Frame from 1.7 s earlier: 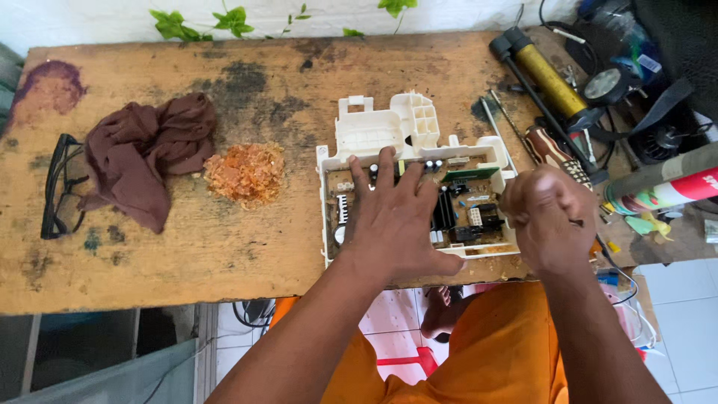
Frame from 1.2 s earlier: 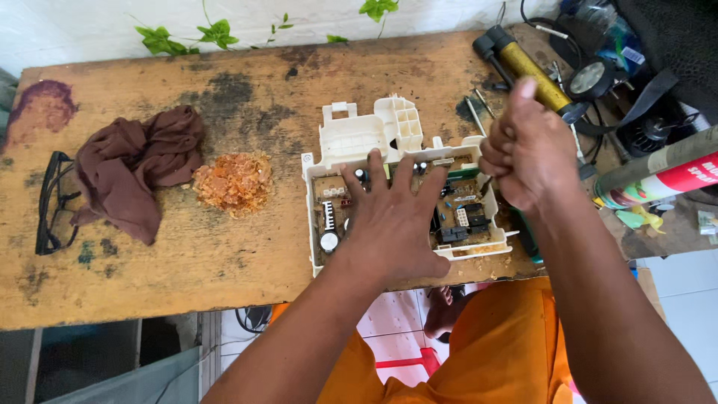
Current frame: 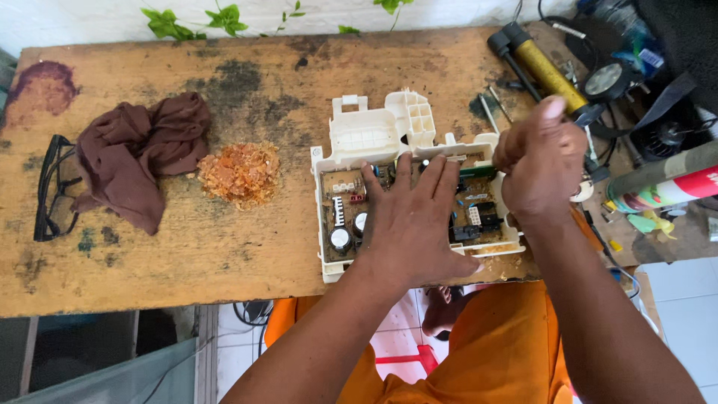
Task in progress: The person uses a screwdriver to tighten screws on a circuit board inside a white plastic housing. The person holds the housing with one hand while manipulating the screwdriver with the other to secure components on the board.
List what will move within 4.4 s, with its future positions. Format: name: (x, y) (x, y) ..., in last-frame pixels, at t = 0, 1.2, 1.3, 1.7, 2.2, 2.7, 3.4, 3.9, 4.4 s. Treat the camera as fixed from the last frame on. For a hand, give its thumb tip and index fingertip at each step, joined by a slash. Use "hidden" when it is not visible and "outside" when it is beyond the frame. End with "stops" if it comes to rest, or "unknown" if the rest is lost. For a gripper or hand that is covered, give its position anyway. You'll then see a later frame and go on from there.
right hand: (561, 102)/(528, 159) (610, 133)/(570, 195) (608, 131)/(570, 189) (570, 109)/(543, 163) (573, 99)/(561, 158) (558, 174)/(542, 221) (564, 95)/(545, 149) (579, 123)/(555, 182) (557, 95)/(539, 150)

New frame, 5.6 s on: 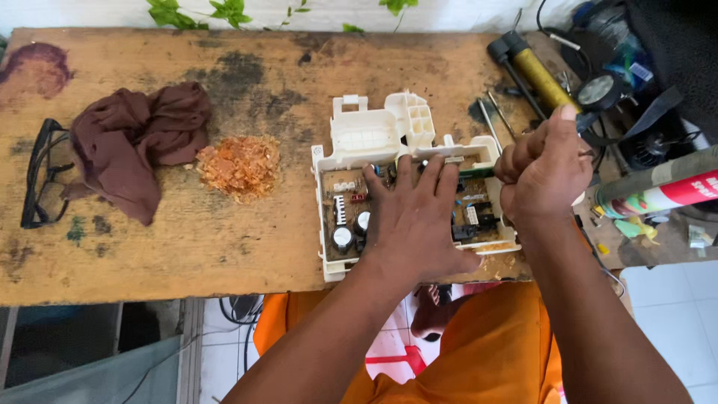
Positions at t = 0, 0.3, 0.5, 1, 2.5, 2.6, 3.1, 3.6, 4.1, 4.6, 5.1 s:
thin metal flat-blade tool: (494, 173) (498, 194) (499, 196) (527, 150) (520, 170) (517, 181) (532, 201) (540, 171) (521, 125) (528, 138) (534, 165)
right hand: (569, 112)/(548, 164) (567, 135)/(553, 188) (569, 133)/(554, 182) (522, 87)/(527, 128) (513, 165)/(514, 178) (512, 174)/(516, 187) (519, 197)/(512, 194) (520, 160)/(515, 169) (506, 132)/(501, 149) (514, 137)/(510, 145) (517, 162)/(514, 169)

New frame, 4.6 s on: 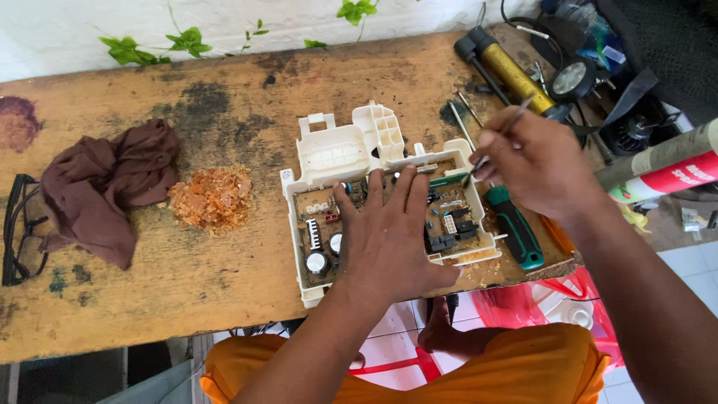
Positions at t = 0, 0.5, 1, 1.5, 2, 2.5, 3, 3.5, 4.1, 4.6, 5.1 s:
thin metal flat-blade tool: (497, 139) (509, 165) (515, 182) (512, 168) (517, 189) (493, 193) (514, 208) (546, 196) (520, 203) (499, 182) (523, 203)
right hand: (482, 140)/(481, 147) (491, 164)/(489, 170) (496, 175)/(487, 176) (488, 166)/(465, 160) (499, 173)/(495, 174) (490, 183)/(487, 181) (491, 204)/(489, 197) (532, 185)/(521, 181) (505, 191)/(502, 188) (489, 177)/(483, 183) (509, 194)/(504, 194)

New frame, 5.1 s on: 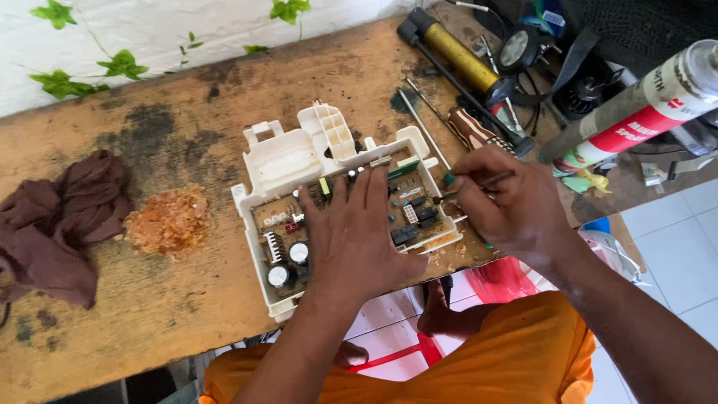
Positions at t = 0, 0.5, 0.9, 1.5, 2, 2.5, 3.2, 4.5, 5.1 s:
thin metal flat-blade tool: (476, 186) (478, 198) (469, 185) (446, 164) (463, 178) (465, 192) (452, 166) hidden hidden
right hand: (461, 178)/(457, 179) (459, 187)/(454, 191) (453, 177)/(447, 177) (446, 161)/(430, 166) (439, 175)/(440, 164) (451, 192)/(446, 191) (433, 163)/(427, 149) (424, 96)/(433, 143) (431, 207)/(433, 207)

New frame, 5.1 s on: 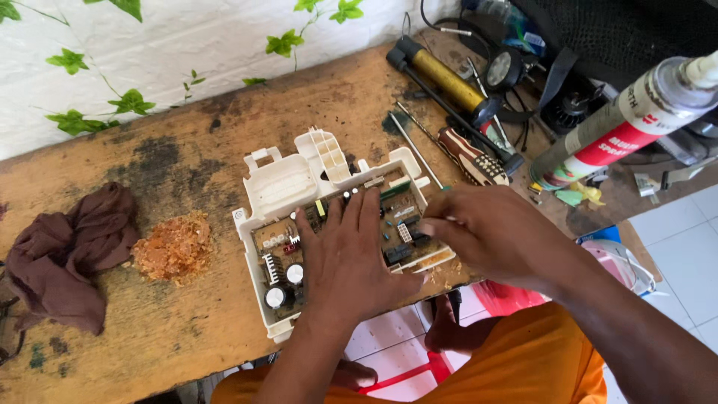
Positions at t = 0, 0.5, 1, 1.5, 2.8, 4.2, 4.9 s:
thin metal flat-blade tool: hidden (464, 223) (464, 220) (469, 218) (459, 208) (450, 201) (450, 186)
left hand: (419, 277)/(375, 193) (422, 279)/(374, 192) (436, 290)/(385, 181) (238, 245)/(193, 227) (391, 210)/(369, 162) stops
right hand: (422, 227)/(425, 226) (451, 225)/(465, 238) (456, 218)/(445, 230) (471, 206)/(466, 217) (438, 202)/(441, 207) (433, 186)/(415, 198) (433, 169)/(425, 174)

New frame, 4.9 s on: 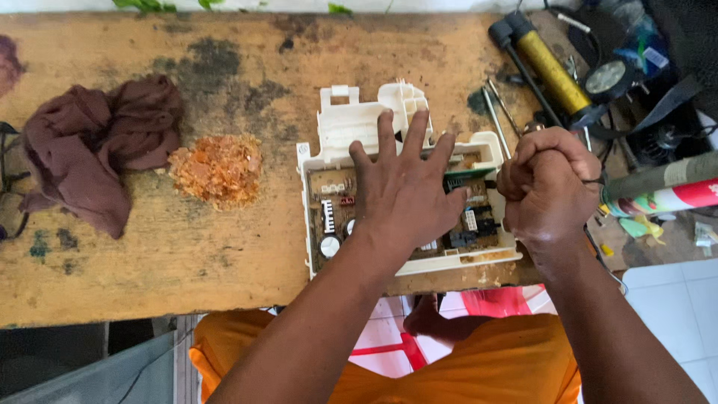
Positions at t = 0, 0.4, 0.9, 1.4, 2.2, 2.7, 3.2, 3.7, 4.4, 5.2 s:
thin metal flat-blade tool: (544, 183) (505, 195) (531, 185) (563, 174) (546, 172) (542, 181) (544, 198) (545, 194) (545, 190) (537, 209)
right hand: (528, 161)/(522, 164) (528, 155)/(530, 153) (512, 138)/(508, 141) (538, 145)/(519, 135) (527, 146)/(503, 149) (519, 151)/(511, 153) (520, 173)/(510, 171) (520, 147)/(512, 143) (521, 162)/(511, 156) (513, 208)/(504, 200)

